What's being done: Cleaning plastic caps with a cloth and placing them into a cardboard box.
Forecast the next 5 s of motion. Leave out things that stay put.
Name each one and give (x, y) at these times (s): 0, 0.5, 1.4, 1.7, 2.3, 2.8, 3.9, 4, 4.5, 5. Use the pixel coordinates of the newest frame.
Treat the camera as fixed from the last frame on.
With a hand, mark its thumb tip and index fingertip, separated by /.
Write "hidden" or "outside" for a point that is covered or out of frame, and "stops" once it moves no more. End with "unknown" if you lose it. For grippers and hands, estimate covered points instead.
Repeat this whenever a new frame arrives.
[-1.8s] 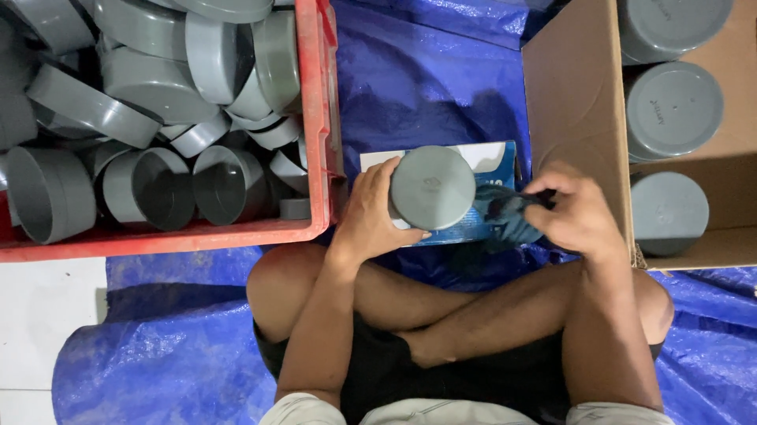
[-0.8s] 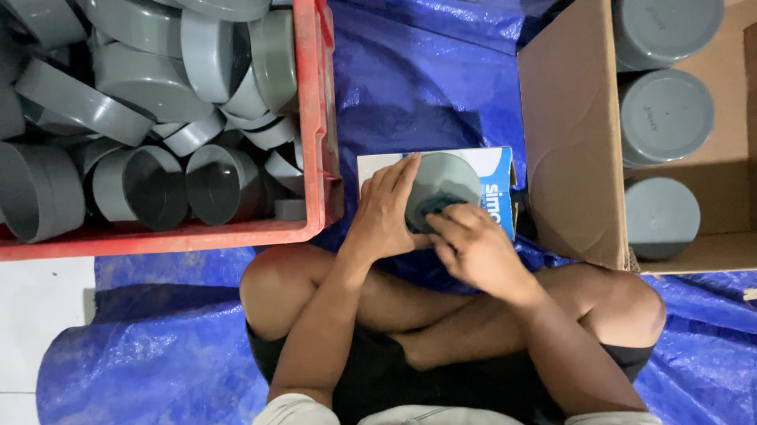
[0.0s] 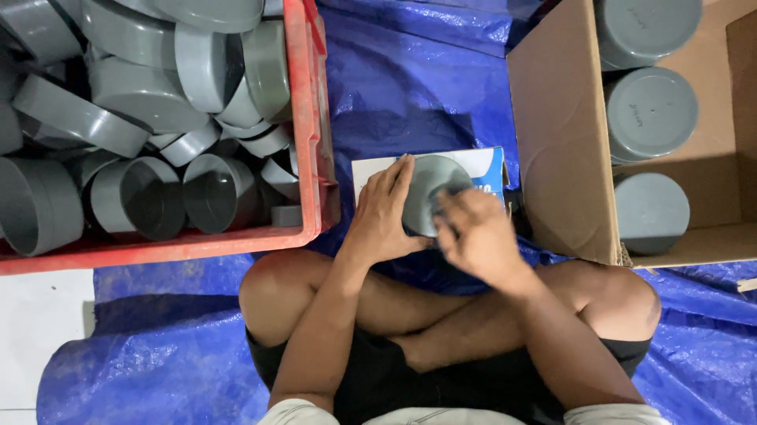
dark blue cloth: (447, 203) (442, 212) (447, 216) (466, 208) (431, 223) (460, 222) (459, 222) (443, 227) (462, 221) (458, 224)
left hand: (431, 243)/(414, 158) (425, 243)/(414, 158) (427, 241)/(431, 171) (445, 236)/(415, 168) (430, 241)/(432, 177) (433, 242)/(432, 177) stops
right hand: (438, 221)/(437, 198) (432, 229)/(424, 212) (438, 220)/(430, 215) (460, 197)/(454, 190) (434, 229)/(424, 226) (458, 213)/(451, 208) (463, 218)/(457, 211) (445, 233)/(438, 230) (461, 202)/(457, 198) (447, 219)/(442, 215)

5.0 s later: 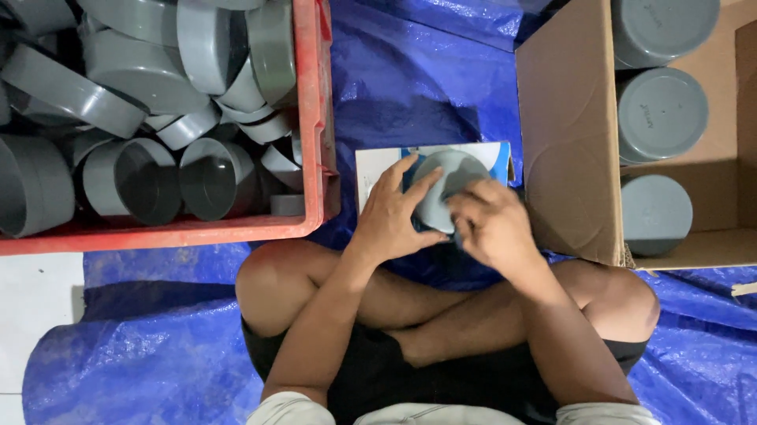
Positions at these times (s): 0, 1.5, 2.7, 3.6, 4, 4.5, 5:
dark blue cloth: (462, 220) (468, 215) (459, 215) (442, 228) (446, 223) (447, 219) (455, 194)
right hand: (451, 214)/(446, 210) (469, 195)/(463, 191) (457, 244)/(438, 205) (434, 225)/(428, 213) (439, 217)/(434, 206) (439, 221)/(436, 208) (455, 232)/(450, 185)

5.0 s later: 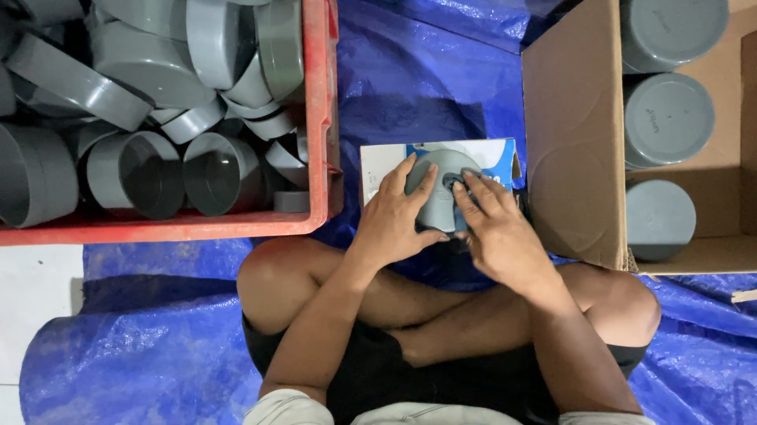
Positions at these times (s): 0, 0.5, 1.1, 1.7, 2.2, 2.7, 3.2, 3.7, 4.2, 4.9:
dark blue cloth: (459, 195) (457, 209) (455, 205) (451, 207) (458, 212) (461, 215) (475, 211) (481, 208) (465, 222) (471, 212)
left hand: (443, 239)/(436, 167) (442, 240)/(436, 165) (441, 235)/(433, 162) (435, 238)/(442, 168) (433, 237)/(437, 170) (437, 237)/(436, 172) (441, 241)/(437, 178) (445, 240)/(434, 184) (439, 235)/(440, 180) (441, 233)/(443, 182)
right hand: (458, 233)/(454, 185) (450, 222)/(450, 217) (436, 212)/(454, 191) (448, 213)/(443, 205) (453, 220)/(449, 213) (458, 217)/(454, 214) (473, 190)/(473, 189) (482, 189)/(481, 189) (457, 215)/(453, 211) (462, 195)/(462, 197)

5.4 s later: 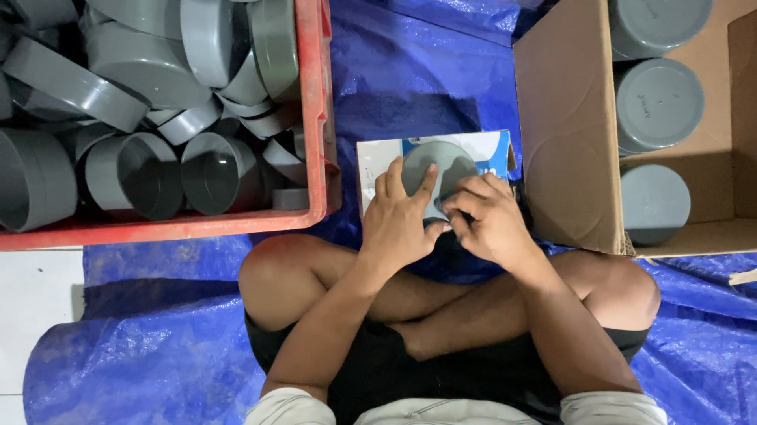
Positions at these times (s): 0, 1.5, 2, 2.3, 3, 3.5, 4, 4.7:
dark blue cloth: (454, 214) (477, 204) (463, 217) (476, 210) (473, 204) (470, 206) (458, 215) (476, 202)
left hand: (443, 228)/(433, 168) (442, 229)/(438, 180) (441, 229)/(444, 167) (440, 236)/(444, 169) (443, 246)/(441, 172) (440, 232)/(439, 172) (432, 233)/(441, 184) (451, 226)/(440, 176)
right hand: (447, 210)/(447, 211) (471, 183)/(473, 180) (454, 209)/(455, 210) (474, 190)/(474, 189) (466, 184)/(468, 182) (467, 192)/(467, 188) (453, 205)/(448, 203) (473, 178)/(470, 175)

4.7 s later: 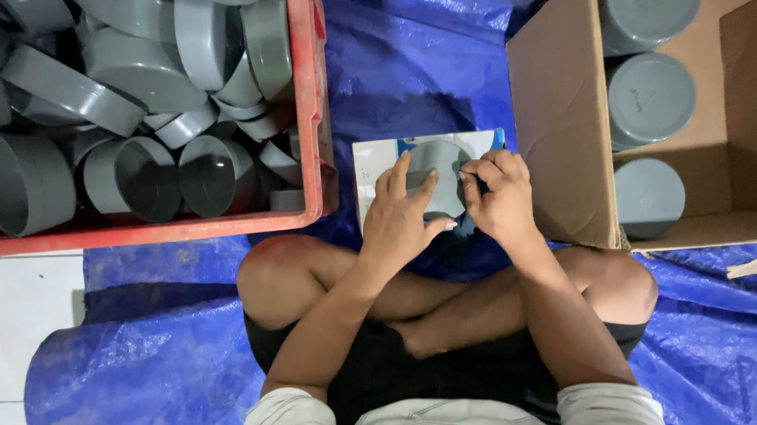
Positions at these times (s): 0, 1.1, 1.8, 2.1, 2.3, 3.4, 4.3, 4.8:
dark blue cloth: (472, 198) (448, 211) (469, 204) (477, 202) (449, 214) (447, 214) (459, 213) (457, 214)
left hand: (448, 222)/(435, 173) (435, 226)/(438, 166) stops
right hand: (468, 174)/(465, 171) (439, 207)/(440, 206) (463, 188)/(464, 188) (469, 185)/(470, 185) (445, 213)/(446, 214) (442, 211)/(443, 208) (448, 206)/(450, 204) (447, 209)/(449, 206)

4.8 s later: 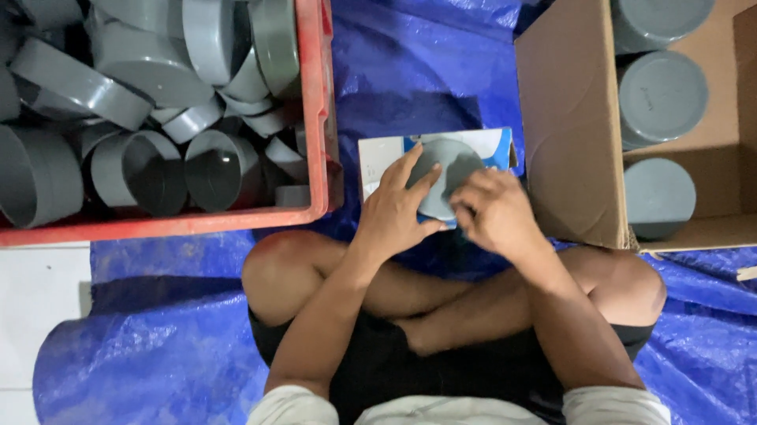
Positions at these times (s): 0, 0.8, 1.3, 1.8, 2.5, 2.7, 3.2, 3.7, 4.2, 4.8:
gray plastic cap: (446, 179) (447, 183) (451, 179) (447, 181) (447, 181) (444, 180) (450, 183) (452, 190) (456, 193) (450, 197)
dark blue cloth: (464, 213) (477, 197) (473, 205) (453, 221) (451, 219) (485, 199) (483, 194) (479, 183) (484, 192) (466, 200)
left hand: (440, 227)/(440, 168) (445, 245)/(448, 173) (449, 225)/(451, 173) (437, 227)/(444, 174) (437, 229)/(448, 172) (440, 232)/(447, 169) (469, 226)/(443, 165) (468, 210)/(438, 171) (464, 229)/(456, 173) (454, 217)/(455, 179)
right hand: (454, 208)/(455, 204) (470, 175)/(468, 171) (461, 189)/(463, 189) (441, 219)/(444, 216) (440, 218)/(442, 215) (478, 171)/(481, 170) (504, 180)/(487, 163) (504, 174)/(479, 161) (508, 177)/(485, 168) (477, 201)/(461, 180)

